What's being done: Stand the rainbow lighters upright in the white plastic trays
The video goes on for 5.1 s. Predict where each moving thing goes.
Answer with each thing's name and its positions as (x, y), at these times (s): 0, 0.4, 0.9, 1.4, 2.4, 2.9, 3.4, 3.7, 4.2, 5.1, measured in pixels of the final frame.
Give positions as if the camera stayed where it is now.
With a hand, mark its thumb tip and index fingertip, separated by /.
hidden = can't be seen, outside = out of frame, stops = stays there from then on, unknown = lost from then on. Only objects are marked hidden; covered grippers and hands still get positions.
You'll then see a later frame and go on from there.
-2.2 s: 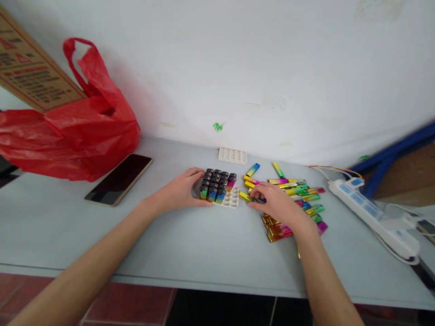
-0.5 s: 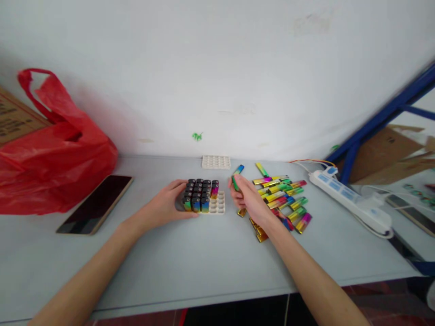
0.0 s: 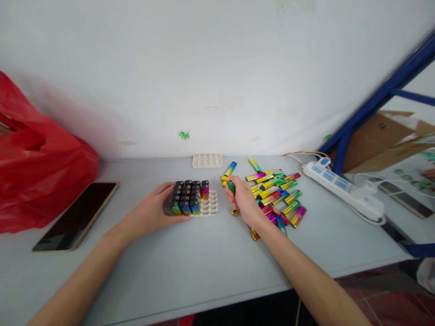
green and gold lighter: (231, 187) (232, 185) (212, 202) (208, 197) (204, 195) stops
green and gold lighter: hidden hidden hidden hidden (265, 184) (250, 171) (232, 177) (235, 180) (231, 191) (230, 189)
right hand: (226, 175)/(232, 195) (229, 172)/(228, 194) (210, 192)/(213, 193) (212, 195)/(212, 193) (257, 185)/(267, 172) (238, 177)/(240, 164) (228, 177)/(230, 165) (225, 177)/(227, 179) (220, 189)/(231, 202) (219, 186)/(222, 192)

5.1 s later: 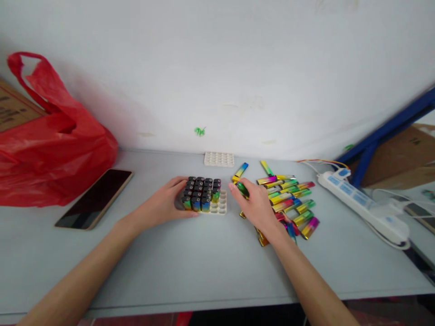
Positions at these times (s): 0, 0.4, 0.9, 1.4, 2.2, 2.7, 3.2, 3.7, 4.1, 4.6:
green and gold lighter: (242, 189) (227, 200) (218, 203) (214, 199) stops
green and gold lighter: (266, 168) (266, 168) (266, 168) (266, 168) (255, 172) (254, 174) (257, 180) (237, 197) (251, 180) (248, 189)
right hand: (231, 185)/(233, 192) (220, 197)/(231, 206) (216, 206)/(218, 204) (227, 192)/(232, 199) (262, 178)/(258, 176) (261, 178)/(257, 168) (251, 176)/(248, 174) (233, 198)/(231, 193) (240, 180)/(243, 185) (237, 185)/(248, 200)

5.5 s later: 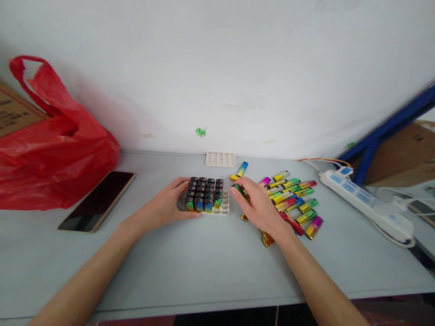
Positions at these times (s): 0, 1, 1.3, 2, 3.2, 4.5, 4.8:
green and gold lighter: (241, 190) (218, 206) stops
blue and gold lighter: hidden hidden hidden (302, 241) (245, 186) (229, 185) (227, 186)
right hand: (232, 189)/(231, 192) (216, 211)/(231, 214) (264, 160)/(248, 181) (297, 240)/(297, 225) (235, 184)/(240, 193) (229, 181)/(231, 189) (228, 184)/(230, 190)

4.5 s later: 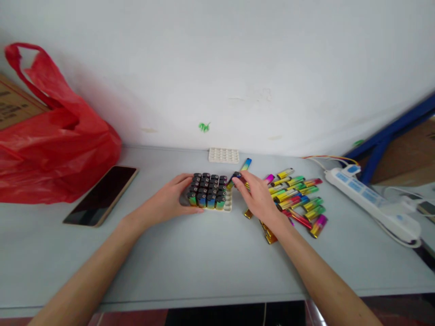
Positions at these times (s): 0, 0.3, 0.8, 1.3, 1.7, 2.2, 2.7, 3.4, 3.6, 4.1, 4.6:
magenta and gold lighter: (244, 178) (244, 178) (244, 178) (245, 182) (252, 172) (254, 173) (253, 181) (249, 177) (242, 188) (233, 189) (231, 185)
right hand: (233, 178)/(235, 186) (231, 181)/(233, 187) (236, 182)/(236, 181) (241, 184)/(242, 182) (248, 171)/(247, 171) (245, 166)/(244, 178) (241, 176)/(251, 190) (239, 174)/(241, 183) (234, 182)/(240, 191) (231, 190)/(232, 195) (232, 194)/(240, 196)

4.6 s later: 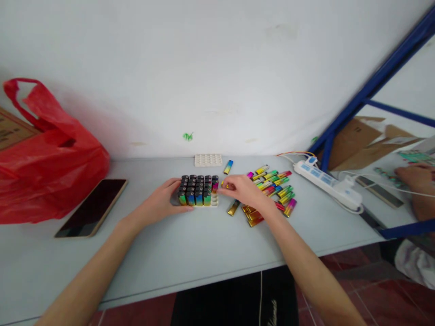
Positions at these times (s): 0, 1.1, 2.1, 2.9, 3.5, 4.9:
blue and gold lighter: (234, 207) (231, 169) (242, 178) (229, 182) (220, 185) (217, 178)
silver and gold lighter: (228, 185) (228, 185) (228, 185) (228, 185) hidden (235, 176)
right hand: (217, 191)/(225, 193) (229, 170)/(229, 171) (228, 177)/(239, 189) (225, 180)/(231, 191) (216, 187)/(222, 189) (229, 173)/(230, 182)

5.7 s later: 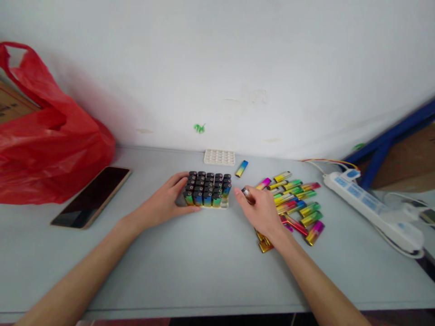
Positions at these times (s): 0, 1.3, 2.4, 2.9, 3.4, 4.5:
silver and gold lighter: (248, 195) (228, 198) stops
magenta and gold lighter: (262, 185) (262, 185) (260, 178) (255, 185) (256, 191) (250, 188)
right hand: (236, 190)/(251, 207) (227, 198)/(227, 197) (261, 183)/(257, 178) (259, 174)/(253, 183) (242, 186)/(256, 202) (241, 186)/(244, 193)

